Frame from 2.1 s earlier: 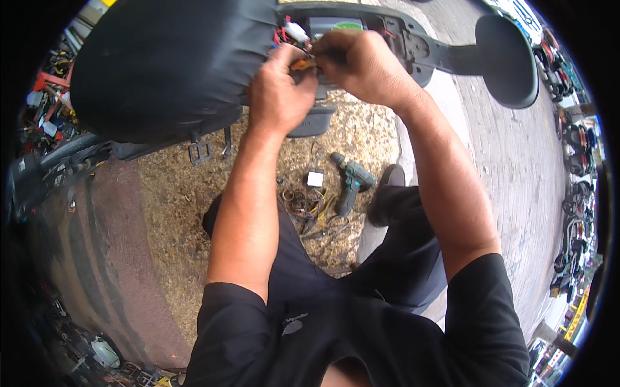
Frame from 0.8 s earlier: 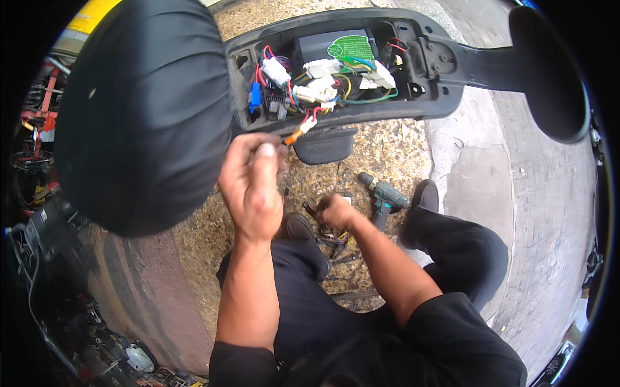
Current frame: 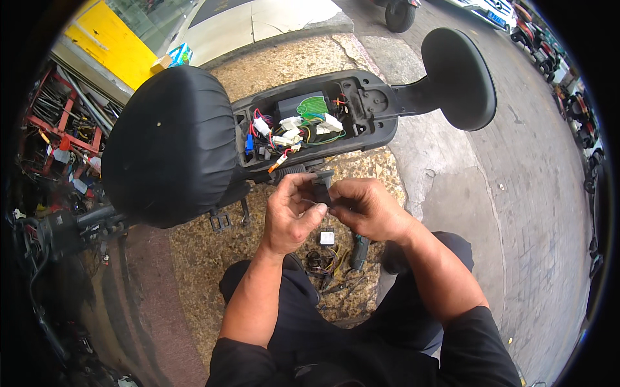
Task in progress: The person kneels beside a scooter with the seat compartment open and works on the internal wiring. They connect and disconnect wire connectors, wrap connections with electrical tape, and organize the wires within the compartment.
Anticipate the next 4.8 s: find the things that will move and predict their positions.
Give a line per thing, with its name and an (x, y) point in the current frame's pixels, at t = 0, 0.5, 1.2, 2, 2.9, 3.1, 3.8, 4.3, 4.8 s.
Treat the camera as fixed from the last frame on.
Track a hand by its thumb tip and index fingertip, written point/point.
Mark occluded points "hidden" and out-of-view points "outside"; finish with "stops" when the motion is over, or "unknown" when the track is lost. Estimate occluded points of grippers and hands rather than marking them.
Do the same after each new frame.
roll of black electrical tape: (323, 188) (318, 194) (322, 203) (305, 184) (310, 162) (304, 169) (301, 165) (300, 166) (307, 173)
white connector with orange-tipped wire: (279, 162) (279, 162) (279, 162) (279, 162) (259, 154) (263, 160) (282, 169) stops
left hand: (323, 209)/(315, 175) (320, 210)/(315, 178) (322, 217)/(323, 191) (301, 198)/(298, 175) (270, 154)/(264, 149) (271, 160)/(266, 151) (280, 158)/(288, 154) (286, 159)/(290, 158) (282, 158)/(282, 160)
right hand: (338, 212)/(331, 202) (339, 200)/(340, 191) (347, 202)/(344, 192) (310, 210)/(311, 201) (317, 180)/(321, 180) (310, 183)/(315, 183) (306, 181)/(312, 173) (307, 182)/(311, 170) (306, 190)/(311, 176)

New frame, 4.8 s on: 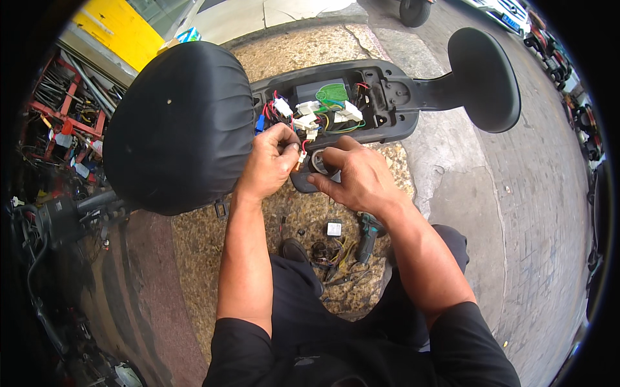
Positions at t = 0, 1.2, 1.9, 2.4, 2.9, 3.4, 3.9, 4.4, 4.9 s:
roll of black electrical tape: (323, 162) (320, 159) (321, 168) (318, 180) (305, 170) (288, 150) (274, 145) (286, 146) (293, 143)
white connector with orange-tipped wire: (299, 161) (303, 159) (313, 154) (316, 160) (319, 157) (309, 155) (299, 154) (305, 155) (311, 152)
left hand: (297, 145)/(297, 147) (295, 162)/(295, 155) (307, 160)/(306, 156) (309, 163)/(309, 159) (310, 171)/(315, 156) (303, 164)/(301, 147) (289, 158)/(294, 144) (299, 162)/(298, 140) (306, 158)/(305, 141)
right hand: (321, 179)/(327, 165) (324, 177)/(327, 165) (322, 188)/(322, 175) (320, 201)/(325, 190) (304, 191)/(313, 179) (302, 159)/(309, 158) (339, 118)/(340, 113) (346, 89)/(346, 89) (339, 95)/(355, 90)

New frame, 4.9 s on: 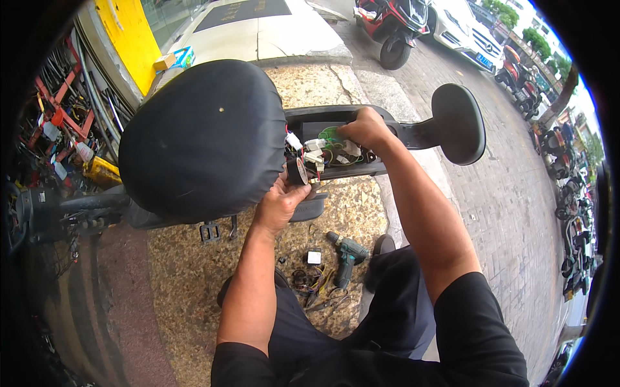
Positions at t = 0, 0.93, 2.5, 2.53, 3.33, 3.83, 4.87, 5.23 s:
black controller box with green label: (325, 133) (377, 109) (373, 112) stops
left hand: (307, 186)/(308, 171) (305, 182)/(304, 164) (306, 184)/(300, 171) (306, 184)/(300, 171) (303, 179)/(295, 174) (299, 178)/(295, 169) (310, 183)/(296, 160) (314, 184)/(295, 163)
right hand: (336, 133)/(348, 130) (388, 101)/(394, 98) (310, 176)/(309, 174) (309, 175)/(308, 174) (315, 177)/(312, 179) (315, 178)/(308, 174) (302, 179)/(310, 180) (302, 173)/(308, 175)

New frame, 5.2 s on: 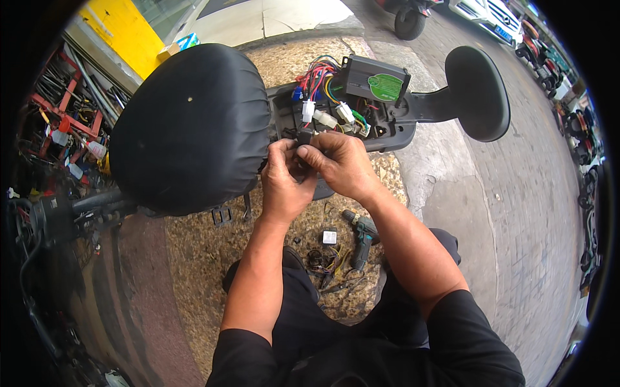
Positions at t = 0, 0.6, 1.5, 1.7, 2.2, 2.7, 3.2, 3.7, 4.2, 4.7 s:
roll of black electrical tape: (304, 141) (308, 141) (295, 133) (298, 135) (303, 135) (310, 137) (307, 135) (315, 149) (313, 124) (326, 114)
white connector with orange-tipped wire: hidden hidden (298, 148) (300, 149) (302, 151) (308, 157) (315, 154) (322, 150) (328, 146) (322, 146)
left hand: (317, 163)/(294, 142) (307, 162)/(295, 145) (307, 149)/(288, 144) (308, 148)/(291, 144) (306, 155)/(292, 143) (310, 163)/(295, 143) (310, 153)/(309, 145) (312, 142)/(318, 142) (317, 149)/(318, 146) (325, 156)/(315, 146)
right hand: (300, 152)/(309, 154) (302, 142)/(314, 153) (313, 152)/(313, 141) (316, 147)/(317, 140) (317, 140)/(315, 123) (319, 139)/(314, 126) (318, 137)/(309, 126) (326, 154)/(321, 147) (314, 129)/(308, 120) (321, 127)/(322, 116)

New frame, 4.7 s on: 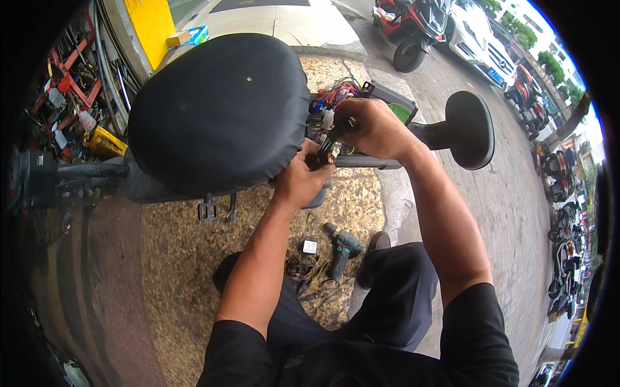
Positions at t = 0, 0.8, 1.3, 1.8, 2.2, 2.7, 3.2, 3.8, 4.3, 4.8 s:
roll of black electrical tape: (345, 127) (344, 144) (366, 154) (367, 172) (362, 184) (351, 208) (408, 156) (404, 133) (410, 135) (410, 135)
white connector with orange-tipped wire: (331, 155) (325, 155) (328, 157) (326, 164) hidden hidden hidden (323, 158) (319, 158) hidden
strip of black electrical tape: hidden hidden hidden hidden hidden hidden (372, 160) (356, 162) (326, 163) hidden
left hand: (332, 164)/(325, 154) (331, 166)/(325, 146) (330, 167)/(324, 147) (328, 176)/(331, 150) (346, 177)/(352, 169) (340, 179)/(346, 176) (342, 170)/(350, 163) (313, 149)/(308, 132) (299, 162)/(299, 142) (299, 173)/(301, 154)
right hand: (338, 137)/(340, 128) (344, 140)/(345, 134) (367, 147)/(367, 142) (370, 169)/(370, 160) (360, 184)/(354, 170) (348, 203)/(355, 201) (400, 152)/(398, 149) (403, 131)/(417, 124) (338, 176)/(342, 153) (314, 178)/(314, 162)

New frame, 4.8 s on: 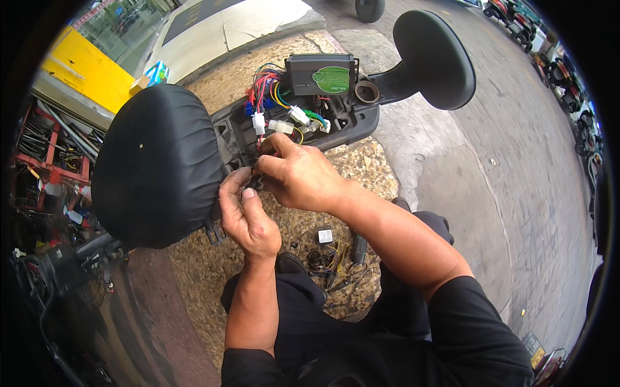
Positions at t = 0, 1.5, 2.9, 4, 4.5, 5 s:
white connector with orange-tipped wire: hidden (263, 178) (277, 167) stops
left hand: (247, 192)/(243, 170) (238, 218)/(241, 207) (268, 179)/(264, 161) (276, 171)/(265, 159) (277, 171)/(268, 159) (280, 177)/(267, 160)
right hand: (271, 185)/(263, 171) (277, 188)/(269, 182) (306, 186)/(301, 168) (310, 192)/(310, 179) (309, 194)/(311, 188) (315, 195)/(314, 194)

